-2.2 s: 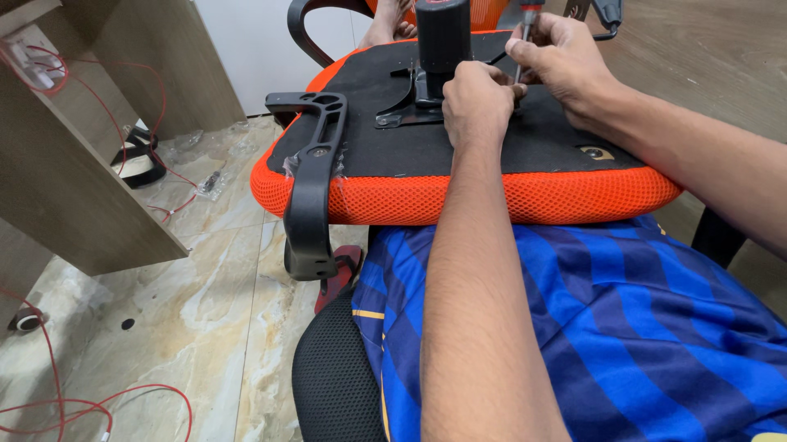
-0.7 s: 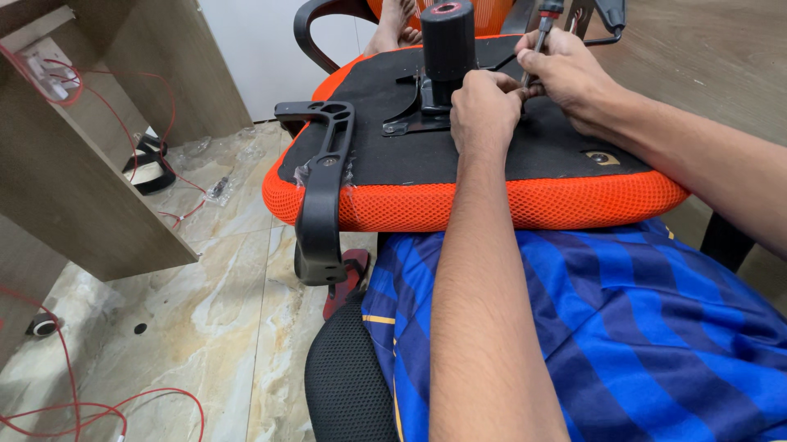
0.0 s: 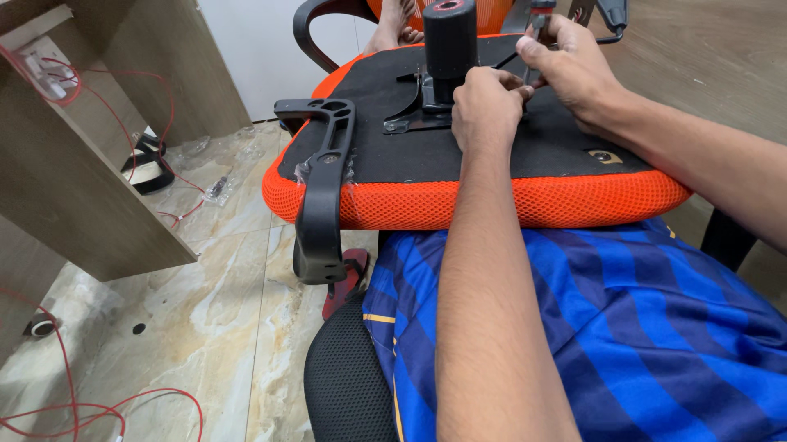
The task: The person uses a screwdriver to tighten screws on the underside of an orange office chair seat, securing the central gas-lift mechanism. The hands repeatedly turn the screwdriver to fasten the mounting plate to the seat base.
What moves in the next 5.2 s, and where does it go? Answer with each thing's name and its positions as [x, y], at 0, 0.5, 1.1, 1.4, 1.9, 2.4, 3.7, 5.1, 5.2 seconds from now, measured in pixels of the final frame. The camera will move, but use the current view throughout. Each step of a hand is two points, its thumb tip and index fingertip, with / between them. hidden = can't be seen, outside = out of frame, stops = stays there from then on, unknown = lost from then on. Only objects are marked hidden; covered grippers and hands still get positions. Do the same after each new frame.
red and black screwdriver: [537, 27] [539, 31] [535, 32] [529, 27] [538, 27] [545, 28] [568, 20] [508, 32] [501, 31]
left hand: [530, 92]/[521, 91] [532, 94]/[522, 90] [528, 98]/[521, 93] [531, 101]/[517, 101] [532, 98]/[519, 98] [525, 97]/[517, 88] [518, 101]/[532, 85] [491, 62]/[482, 57] [490, 64]/[483, 59]
right hand: [521, 47]/[523, 44] [534, 57]/[524, 39] [524, 63]/[519, 49] [521, 58]/[518, 52] [522, 62]/[522, 52] [523, 55]/[521, 46] [552, 19]/[540, 27] [509, 63]/[505, 62] [510, 67]/[506, 62]

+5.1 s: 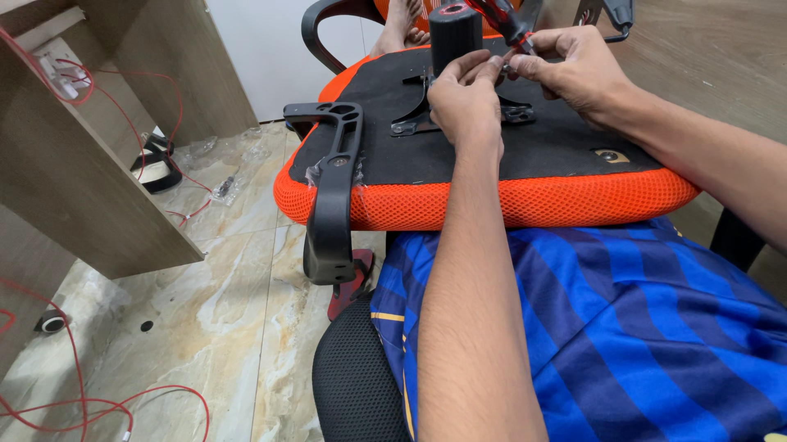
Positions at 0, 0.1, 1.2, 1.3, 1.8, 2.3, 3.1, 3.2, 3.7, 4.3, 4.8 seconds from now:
red and black screwdriver: [514, 33] [507, 32] [508, 37] [508, 37] [585, 36] [666, 38] [654, 37] [655, 35] [658, 42] [666, 41] [670, 15]
left hand: [497, 64]/[488, 58] [496, 65]/[488, 60] [511, 53]/[509, 63] [514, 52]/[509, 56] [582, 112]/[569, 109] [570, 112]/[577, 100] [563, 106]/[574, 95] [564, 104]/[573, 93] [562, 105]/[573, 96] [563, 104]/[576, 94] [568, 107]/[579, 101]
right hand: [515, 64]/[511, 63] [516, 68]/[512, 63] [524, 65]/[520, 57] [526, 63]/[520, 58] [587, 26]/[573, 24] [678, 18]/[659, 31] outside/[642, 29] [697, 3]/[646, 9] [689, 1]/[646, 38] outside/[644, 29] outside/[637, 47]

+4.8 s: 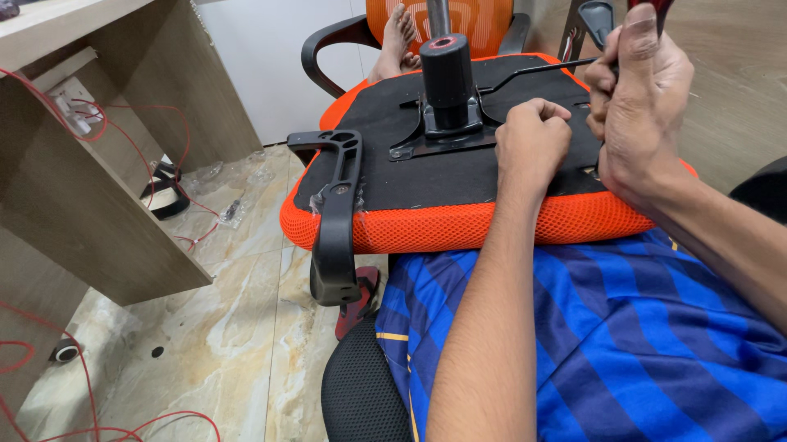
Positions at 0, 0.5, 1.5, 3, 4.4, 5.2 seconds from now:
red and black screwdriver: [639, 43] [632, 71] [619, 70] [615, 66] [611, 64] [620, 66]
left hand: [555, 126]/[565, 119] [559, 111]/[563, 117] [621, 158]/[596, 155] [610, 159]/[600, 156] [612, 155]/[591, 152] [616, 148]/[593, 142]
right hand: [651, 30]/[613, 71] [709, 8]/[640, 74] [651, 23]/[609, 41] [638, 47]/[620, 38] [627, 54]/[617, 38] [615, 62]/[609, 50]

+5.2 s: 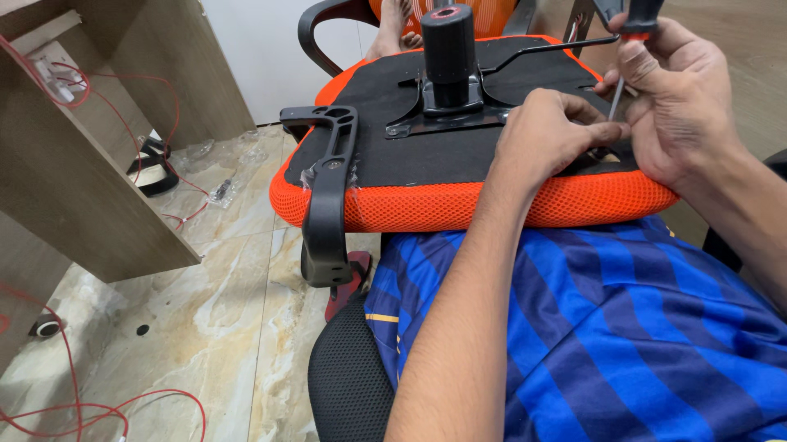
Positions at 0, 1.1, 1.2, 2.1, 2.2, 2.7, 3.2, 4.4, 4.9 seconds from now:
red and black screwdriver: [632, 47] [641, 41] [632, 42] [638, 43] [639, 41] [648, 57] [632, 46] [642, 42] [640, 45]
left hand: [622, 133]/[598, 128] [625, 136]/[597, 134] [631, 116]/[620, 108] [624, 127]/[608, 129] [627, 129]/[605, 125] [630, 139]/[601, 132] [621, 137]/[590, 142] [625, 124]/[613, 117] [629, 124]/[623, 114]
right hand: [628, 42]/[622, 30] [635, 37]/[633, 24] [636, 34]/[633, 12] [657, 31]/[621, 42] [642, 40]/[618, 40] [646, 45]/[630, 38] [622, 57]/[629, 31] [639, 47]/[640, 29] [637, 51]/[633, 28]

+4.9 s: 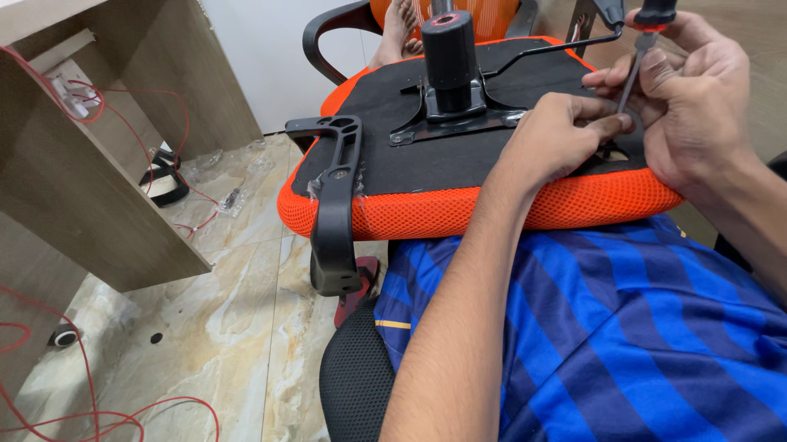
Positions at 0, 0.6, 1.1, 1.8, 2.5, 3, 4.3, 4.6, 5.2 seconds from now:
red and black screwdriver: [646, 42] [637, 36] [644, 29] [656, 29] [643, 26] [646, 25] [680, 20] [677, 23] [665, 21]
left hand: [636, 122]/[630, 112] [635, 124]/[616, 119] [633, 122]/[613, 114] [639, 112]/[621, 103] [633, 111]/[617, 102] [636, 109]/[618, 102] [644, 142]/[601, 144] [648, 144]/[600, 133] [599, 110]/[604, 105]
right hand: [643, 49]/[639, 24] [637, 52]/[632, 21] [637, 52]/[629, 38] [635, 50]/[633, 36] [643, 53]/[630, 44] [650, 46]/[632, 45] [661, 35]/[655, 32] [659, 34]/[654, 32] [652, 32]/[641, 32]

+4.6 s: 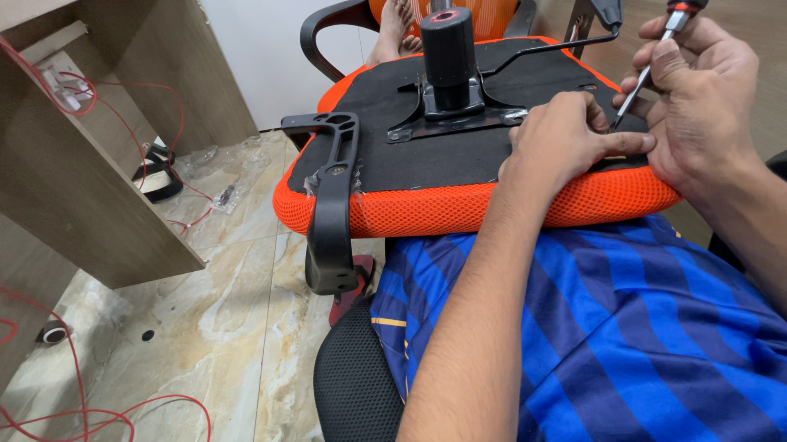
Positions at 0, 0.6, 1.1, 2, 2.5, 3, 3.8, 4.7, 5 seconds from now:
red and black screwdriver: [674, 26] [662, 24] [662, 22] [638, 25] [648, 21] [653, 20] [671, 19] [658, 22] [647, 27]
left hand: [644, 146]/[597, 135] [596, 112]/[601, 107] [608, 137]/[606, 119] [629, 119]/[600, 124] [623, 123]/[598, 119] [625, 125]/[604, 118] [621, 127]/[613, 113] [625, 119]/[616, 105] [635, 126]/[601, 128]
right hand: [656, 36]/[651, 34] [649, 35]/[638, 34] [651, 34]/[639, 37] [627, 52]/[654, 22] [623, 53]/[624, 37] [642, 45]/[635, 37] [646, 42]/[645, 22] [630, 50]/[625, 29] [632, 51]/[623, 34]

